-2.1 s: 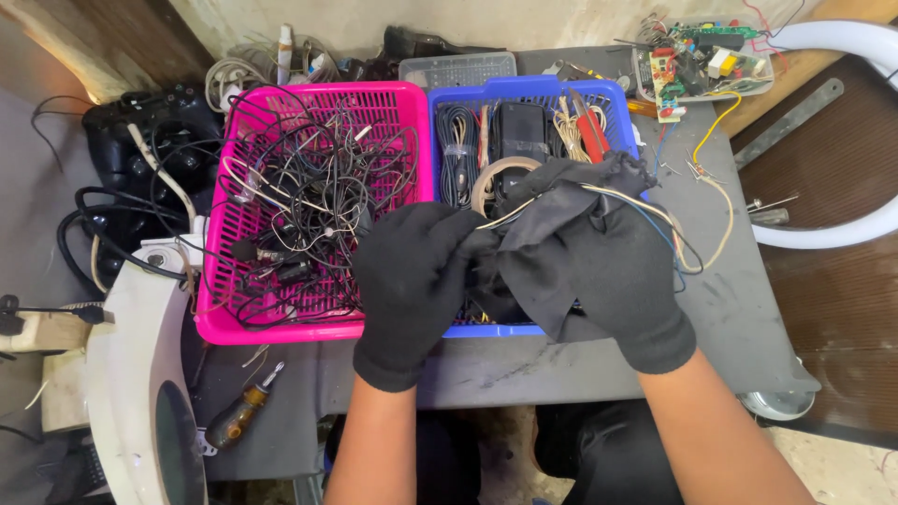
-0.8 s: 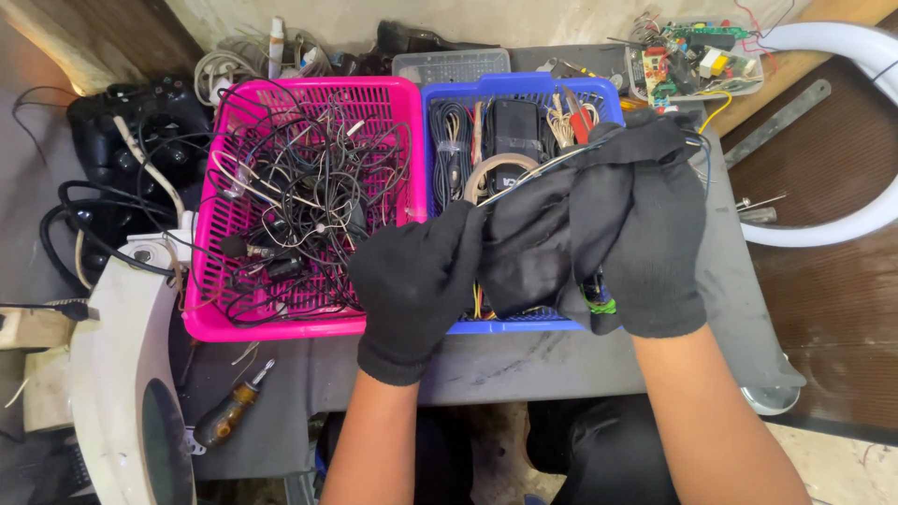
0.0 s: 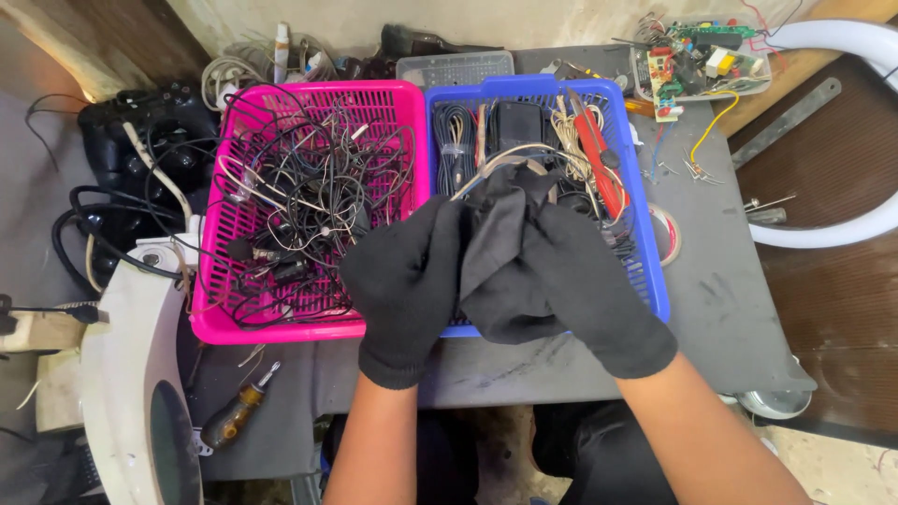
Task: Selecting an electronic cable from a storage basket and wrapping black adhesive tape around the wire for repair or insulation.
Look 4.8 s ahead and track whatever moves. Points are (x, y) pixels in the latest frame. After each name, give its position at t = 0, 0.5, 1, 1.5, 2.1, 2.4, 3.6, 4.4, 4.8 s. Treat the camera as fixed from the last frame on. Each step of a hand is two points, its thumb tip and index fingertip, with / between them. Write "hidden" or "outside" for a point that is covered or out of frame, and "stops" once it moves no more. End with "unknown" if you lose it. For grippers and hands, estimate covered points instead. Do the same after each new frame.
multi-wire cable with white connector: (491, 163) (539, 157) (512, 181) (508, 152) (545, 161) (581, 154) (504, 165) (521, 174) (516, 164)
black cloth: (502, 252) (506, 253) (535, 205) (549, 204) (513, 226) (522, 215) (508, 230) (530, 226) (501, 223)
left hand: (455, 203)/(459, 204) (483, 242)/(477, 202) (485, 249)/(481, 208) (473, 226)/(467, 210) (488, 270)/(489, 228) (495, 256)/(493, 213) (473, 225)/(474, 204) (479, 206)/(488, 201) (472, 226)/(480, 201)
right hand: (508, 183)/(495, 195) (494, 167)/(493, 188) (552, 146)/(538, 165) (565, 136)/(551, 156) (532, 159)/(518, 179) (526, 145)/(512, 164) (504, 184)/(496, 197) (553, 182)/(538, 153) (475, 226)/(469, 189)

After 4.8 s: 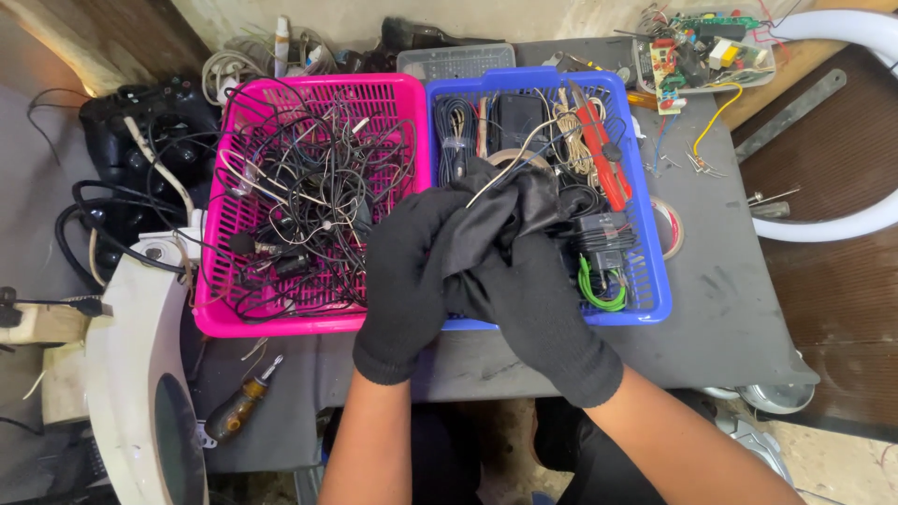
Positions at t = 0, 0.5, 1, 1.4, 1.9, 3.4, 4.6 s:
multi-wire cable with white connector: (511, 166) (533, 161) (520, 168) (576, 158) (520, 194) (500, 139) (530, 168)
black cloth: (497, 224) (507, 229) (521, 217) (527, 221) (523, 226) (510, 226) (518, 229)
left hand: (467, 228)/(475, 203) (476, 227)/(481, 211) (470, 217)/(479, 216) (484, 216)/(492, 212) (449, 201)/(465, 189) (422, 193)/(421, 198) (460, 212)/(470, 203)
right hand: (470, 228)/(464, 191) (503, 207)/(501, 190) (561, 162)/(557, 146) (534, 182)/(539, 153) (524, 205)/(529, 166) (509, 196)/(506, 192) (508, 198)/(508, 190)

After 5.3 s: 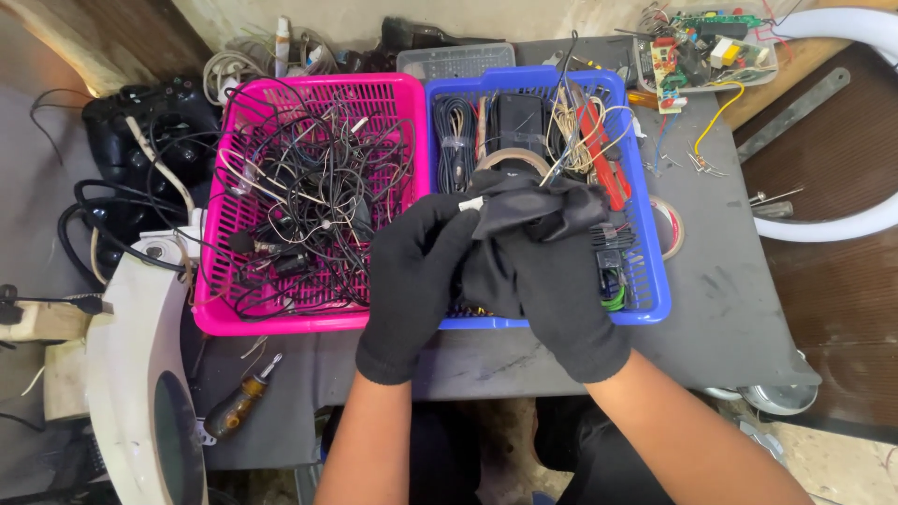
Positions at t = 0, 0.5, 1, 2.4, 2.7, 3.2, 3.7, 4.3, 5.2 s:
multi-wire cable with white connector: (553, 171) (500, 199) (488, 202) (511, 200) (511, 193) (485, 209) (499, 178) (482, 197) (475, 186)
black cloth: (519, 222) (538, 213) (527, 220) (547, 213) (557, 213) (533, 217) (543, 209) (506, 224) (530, 224)
left hand: (474, 212)/(482, 211) (472, 212)/(477, 224) (468, 204)/(471, 195) (452, 206)/(460, 220) (430, 197)/(435, 206) (455, 192)/(462, 179) (399, 180)/(421, 185) (431, 193)/(450, 195) (396, 175)/(365, 152)
right hand: (502, 197)/(507, 183) (523, 184)/(529, 168) (506, 205)/(518, 187) (578, 184)/(579, 165) (572, 172)/(574, 158) (538, 180)/(533, 164) (535, 167)/(522, 155) (490, 224)/(486, 195) (525, 171)/(538, 159)

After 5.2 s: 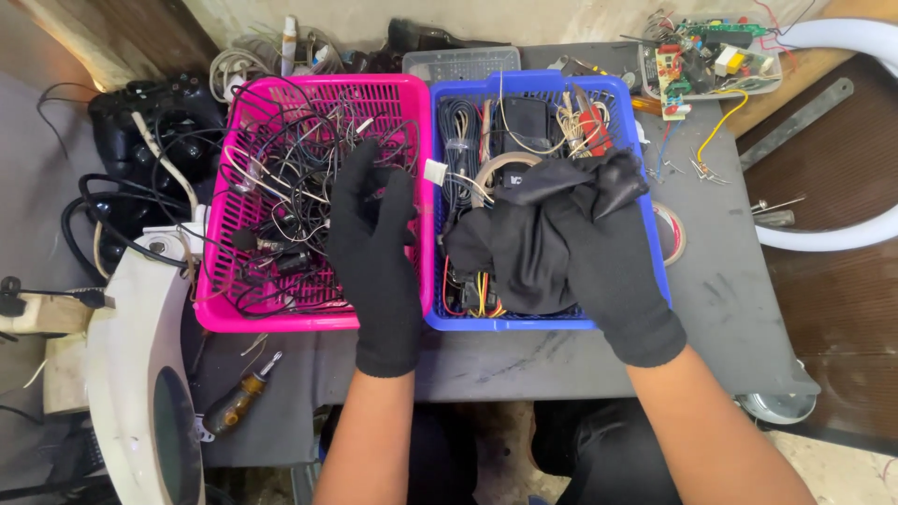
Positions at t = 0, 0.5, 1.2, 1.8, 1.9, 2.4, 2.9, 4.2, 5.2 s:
multi-wire cable with white connector: (480, 188) (504, 198) (520, 144) (530, 134) (529, 133) (529, 143) (500, 204) (550, 170) (530, 206)
black cloth: (533, 227) (557, 213) (506, 236) (519, 231) (518, 230) (511, 231) (546, 221) (526, 232) (519, 250)
left hand: (402, 176)/(372, 152) (435, 184)/(438, 184) (472, 203)/(473, 206) (486, 217)/(488, 213) (486, 215)/(487, 214) (474, 213)/(472, 217) (481, 208)/(478, 215) (478, 207)/(472, 223) (465, 203)/(470, 214)
right hand: (530, 174)/(543, 162) (559, 178)/(569, 158) (502, 189)/(508, 181) (498, 194)/(518, 190) (497, 195)/(518, 190) (525, 161)/(537, 150) (548, 156)/(556, 146) (541, 164)/(548, 162) (538, 168)/(543, 169)

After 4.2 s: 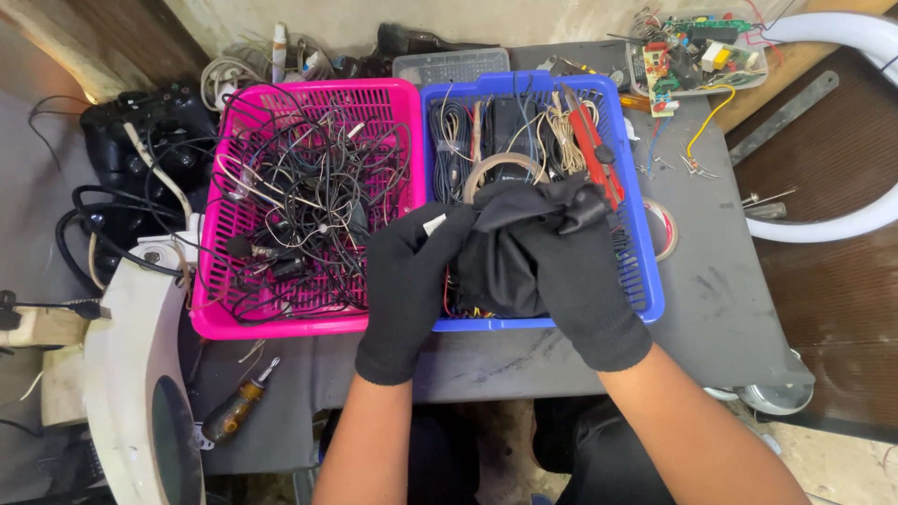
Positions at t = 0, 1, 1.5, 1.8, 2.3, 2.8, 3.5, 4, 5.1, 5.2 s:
multi-wire cable with white connector: (537, 174) (519, 210) (459, 199) (471, 201) (461, 193) (440, 194) (386, 213) (396, 221) (364, 215) (365, 212)
black cloth: (516, 236) (512, 253) (530, 232) (525, 231) (541, 224) (535, 224) (538, 228) (526, 234) (624, 261) (634, 263)
left hand: (467, 212)/(462, 228) (455, 208)/(460, 219) (407, 191)/(416, 203) (446, 199)/(447, 191) (410, 188)/(425, 183) (402, 187)/(413, 185) (400, 203)/(425, 200) (451, 198)/(463, 186) (406, 189)/(426, 189) (408, 189)/(428, 189)
right hand: (529, 168)/(536, 165) (526, 172)/(531, 173) (531, 174)/(536, 176) (526, 176)/(529, 180) (534, 161)/(536, 169) (526, 159)/(531, 163) (546, 172)/(541, 173) (542, 180)/(534, 177) (585, 298)/(589, 223) (601, 293)/(604, 218)

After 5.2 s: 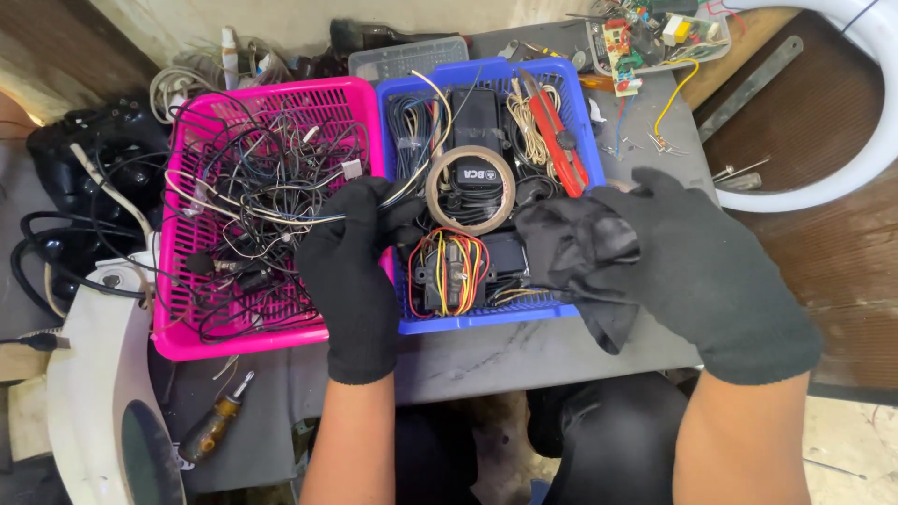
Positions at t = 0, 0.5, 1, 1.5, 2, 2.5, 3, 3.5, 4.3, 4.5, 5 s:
black cloth: (582, 255) (642, 256) (662, 284) stops
tape roll with red and white core: (621, 211) (621, 211) (621, 211) (621, 211) (617, 191) (736, 161) (509, 227) (665, 148) (632, 192) stops
tape roll with brown core: (470, 189) (470, 189) (470, 189) (470, 189) (470, 189) (470, 189) (470, 189) (470, 189) (470, 189) (473, 188) (520, 196)
left hand: (362, 192)/(385, 190) (370, 192)/(392, 189) (365, 191)/(388, 189) (369, 190)/(393, 188) (378, 189)/(392, 188) (377, 192)/(398, 187) (369, 190)/(394, 183) (370, 189)/(395, 184) (376, 189)/(400, 183) (378, 189)/(405, 185) (377, 188)/(392, 181)
right hand: (570, 282)/(570, 205) (667, 251)/(670, 253) (655, 271)/(618, 247) (697, 221)/(674, 200) (619, 190)/(642, 175) (703, 157)/(699, 156) (547, 208)/(529, 176) (698, 164)/(690, 165) (492, 187)/(502, 128) (494, 172)/(486, 149) (526, 160)/(520, 136)

